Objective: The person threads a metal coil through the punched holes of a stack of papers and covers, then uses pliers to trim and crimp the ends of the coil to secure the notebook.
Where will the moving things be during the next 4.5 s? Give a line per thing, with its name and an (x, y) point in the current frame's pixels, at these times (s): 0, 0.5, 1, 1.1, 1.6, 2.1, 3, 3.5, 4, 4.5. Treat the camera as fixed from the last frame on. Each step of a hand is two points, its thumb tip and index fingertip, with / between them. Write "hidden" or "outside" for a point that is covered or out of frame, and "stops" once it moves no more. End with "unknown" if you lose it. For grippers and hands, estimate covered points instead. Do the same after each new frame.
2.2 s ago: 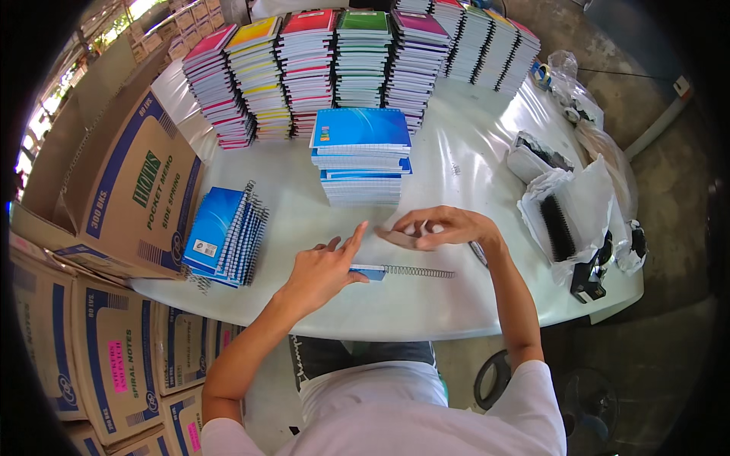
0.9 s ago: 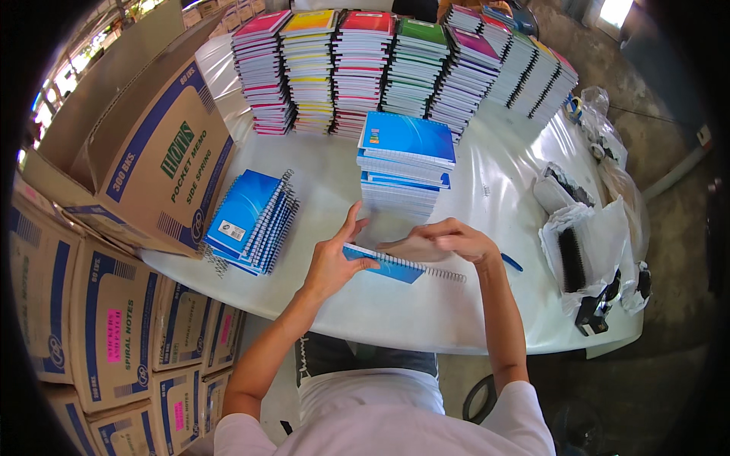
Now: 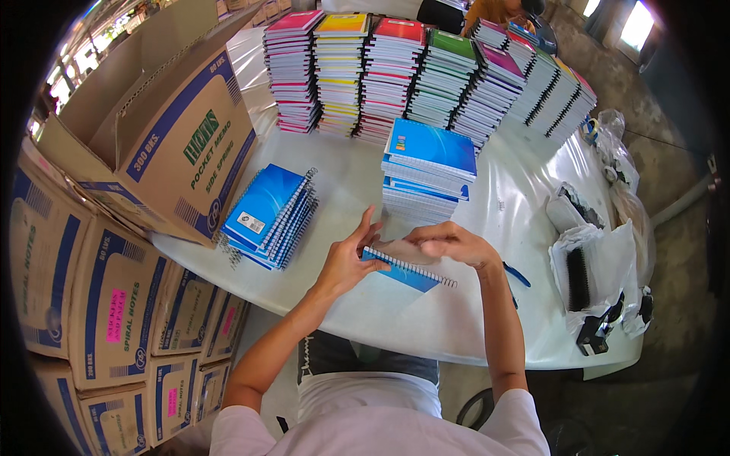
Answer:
blue-handled pliers: (513, 277) (513, 277) (465, 298) (425, 303) (394, 309) (494, 266) stops
blue pocket notebook: (400, 271) (402, 267) (400, 268) (400, 262) (377, 252) (259, 181) (261, 203) stops
blue pocket notebook: (432, 147) (432, 147) (432, 147) (432, 147) (432, 147) (432, 147) (432, 147) (437, 145) (453, 145) (392, 287)
black metal coil: (408, 267) (407, 260) (403, 257) (402, 253) (387, 254) (266, 180) (286, 209) stops
left hand: (389, 269)/(372, 206) (385, 265)/(393, 241) (385, 267)/(389, 240) (386, 271)/(387, 237) (366, 275)/(384, 239) (258, 206)/(260, 167) (263, 196)/(264, 166) (270, 177)/(263, 130) (379, 160)/(372, 117) (370, 290)/(349, 234)
right hand: (420, 249)/(403, 244) (486, 278)/(494, 249) (446, 305)/(449, 279) (414, 310)/(413, 283) (396, 318)/(386, 298) (493, 267)/(500, 246) (316, 208)/(308, 187) (464, 152)/(481, 163) (472, 150)/(482, 155) (402, 297)/(411, 285)

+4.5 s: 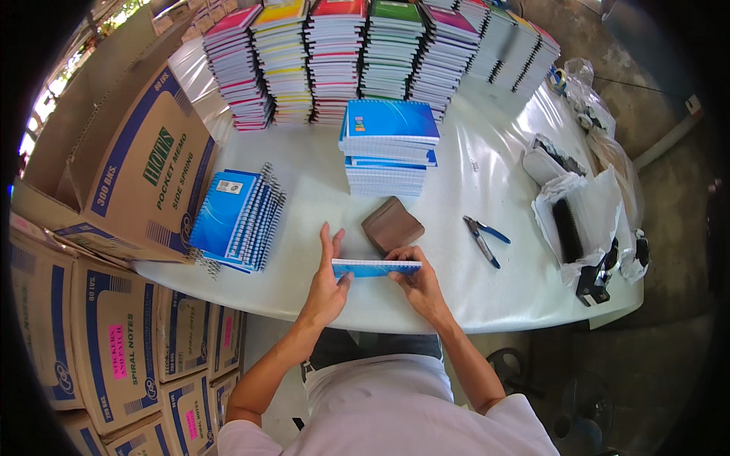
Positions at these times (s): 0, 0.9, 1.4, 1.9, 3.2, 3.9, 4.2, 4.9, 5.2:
brown rubber pad: (392, 226) (392, 226) (392, 226) (392, 226) (421, 254) (412, 266) (410, 257) (387, 254) (366, 251)
black metal coil: hidden hidden hidden (434, 255) (425, 263) (432, 280) (415, 276) (386, 266) (376, 267)
left hand: (354, 275)/(322, 222) (395, 273)/(406, 237) (401, 274)/(405, 237) (400, 269)/(410, 233) (382, 275)/(380, 224) (379, 288)/(380, 244) (365, 282)/(365, 232) (360, 273)/(327, 210) (358, 272)/(321, 214)
right hand: (387, 277)/(395, 263) (559, 220)/(560, 219) (559, 206)/(556, 195) (427, 261)/(423, 252) (446, 255)/(419, 242) (437, 271)/(414, 263) (430, 267)/(404, 258) (411, 258)/(385, 251) (390, 256)/(372, 250)

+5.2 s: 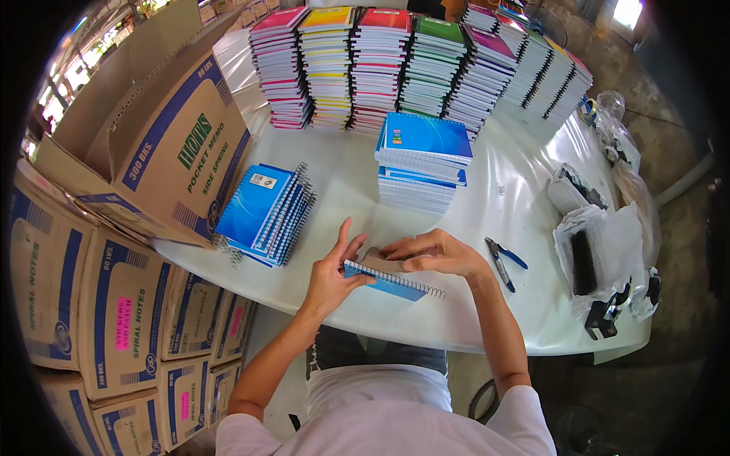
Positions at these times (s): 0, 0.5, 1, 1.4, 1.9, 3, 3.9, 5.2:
brown rubber pad: (388, 261) (389, 266) (435, 242) stops
blue-handled pliers: (502, 259) (502, 259) (502, 259) (426, 295) (396, 292) (508, 260) stops
blue pocket notebook: (386, 282) (385, 282) (361, 245) (378, 238) (373, 241) (254, 204) stops
blue pocket notebook: (428, 136) (428, 136) (428, 136) (428, 136) (428, 136) (447, 136) (383, 267) (383, 263)
black metal coil: (395, 278) (393, 280) (364, 234) (387, 242) (386, 247) (232, 195) hidden hidden
left hand: (376, 280)/(347, 219) (371, 281)/(356, 226) (352, 255)/(348, 222) (380, 271)/(374, 234) (366, 271)/(374, 236) (332, 221)/(337, 177) (404, 272)/(416, 233) (405, 272)/(417, 234)
right hand: (410, 269)/(393, 261) (408, 270)/(391, 260) (480, 265)/(492, 238) (417, 304)/(419, 277) (396, 297)/(390, 288) (471, 141)/(482, 149) (491, 251)/(493, 234) (434, 275)/(428, 263)

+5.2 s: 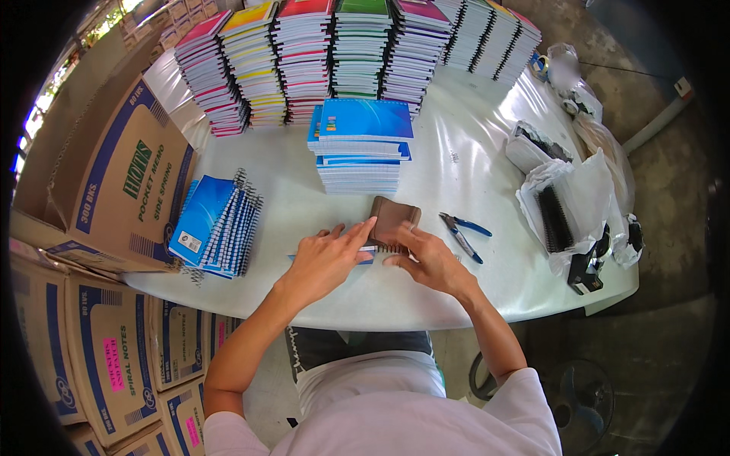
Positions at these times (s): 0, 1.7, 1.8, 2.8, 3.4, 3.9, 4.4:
brown rubber pad: (394, 220) (378, 224) (375, 227) (383, 211) (382, 221) stops
blue-handled pliers: (461, 231) (461, 231) (461, 231) (461, 231) (365, 285) (359, 286) (455, 221)
blue pocket notebook: (336, 254) (351, 248) (351, 246) (360, 247) (329, 233) (327, 237) (199, 190)
black metal coil: (394, 250) (390, 244) (389, 245) (370, 236) (345, 232) (344, 236) (220, 178)
left hand: (364, 259)/(369, 218) (347, 251)/(321, 186) (347, 250)/(319, 186) (336, 247)/(340, 217) (342, 264)/(333, 233) (332, 265)/(326, 232) (161, 235)/(171, 178)
right hand: (393, 257)/(385, 245) (403, 222)/(382, 219) (396, 228)/(379, 223) (402, 234)/(399, 206) (372, 290)/(372, 261) (371, 281)/(368, 281) (363, 229)/(366, 181)

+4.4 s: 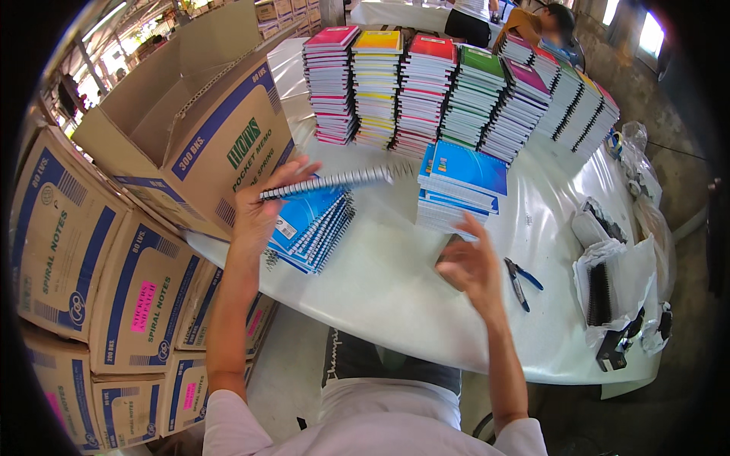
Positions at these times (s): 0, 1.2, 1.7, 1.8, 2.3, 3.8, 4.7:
brown rubber pad: (449, 255) (449, 255) (449, 255) (449, 255) (449, 255) (449, 255) (464, 262)
blue pocket notebook: (323, 184) (300, 204) stops
blue pocket notebook: (469, 168) (477, 170) (485, 169) (497, 169) (426, 291) (421, 286) (412, 291)
black metal coil: (335, 180) (323, 212) stops
black metal coil: hidden hidden hidden hidden hidden (483, 292) (474, 325)
left hand: (274, 210)/(296, 163) (299, 179)/(292, 140) (401, 209)/(399, 162) (407, 209)/(395, 156) (419, 290)/(408, 236) (444, 296)/(460, 266) (441, 317)/(456, 287)
right hand: (448, 264)/(462, 223) (500, 170)/(514, 187) (510, 172)/(520, 183) (516, 176)/(524, 184) (430, 304)/(440, 293) (476, 299)/(475, 286) (470, 284)/(474, 277)

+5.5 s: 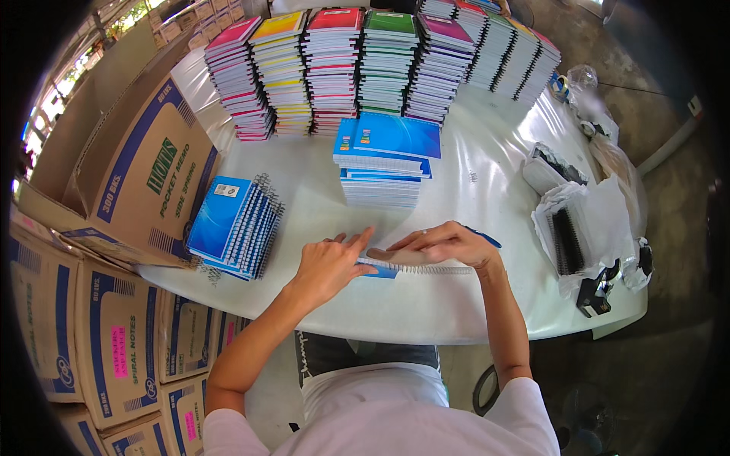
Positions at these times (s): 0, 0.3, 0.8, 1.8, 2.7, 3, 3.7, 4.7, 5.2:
brown rubber pad: (401, 255) (390, 250) (396, 243) (361, 249) (410, 242) stops
blue-handled pliers: (481, 237) (481, 237) (481, 237) (481, 237) (481, 237) (470, 240) (366, 302) (484, 247) (484, 247)
blue pocket notebook: (360, 267) (359, 267) (366, 266) (373, 266) (361, 277) (329, 250) (338, 248) (220, 212) (220, 212)
blue pocket notebook: (397, 136) (397, 136) (397, 136) (397, 136) (397, 136) (397, 136) (397, 136) (410, 132) (359, 278)
black metal coil: (422, 269) (410, 277) (403, 270) (380, 263) (358, 275) (335, 245) (349, 251) (194, 208) hidden
left hand: (372, 274)/(368, 230) (366, 273)/(366, 226) (361, 271)/(341, 209) (354, 268)/(332, 213) (359, 289)/(364, 258) (333, 273)/(328, 240) (342, 282)/(338, 246) (292, 234)/(274, 182) (364, 286)/(317, 226)
right hand: (415, 259)/(401, 251) (417, 251)/(398, 247) (412, 241)/(395, 244) (375, 243)/(371, 244) (381, 277)/(374, 263) (471, 252)/(476, 228) (374, 303)/(363, 292) (439, 140)/(445, 144) (384, 286)/(391, 278)

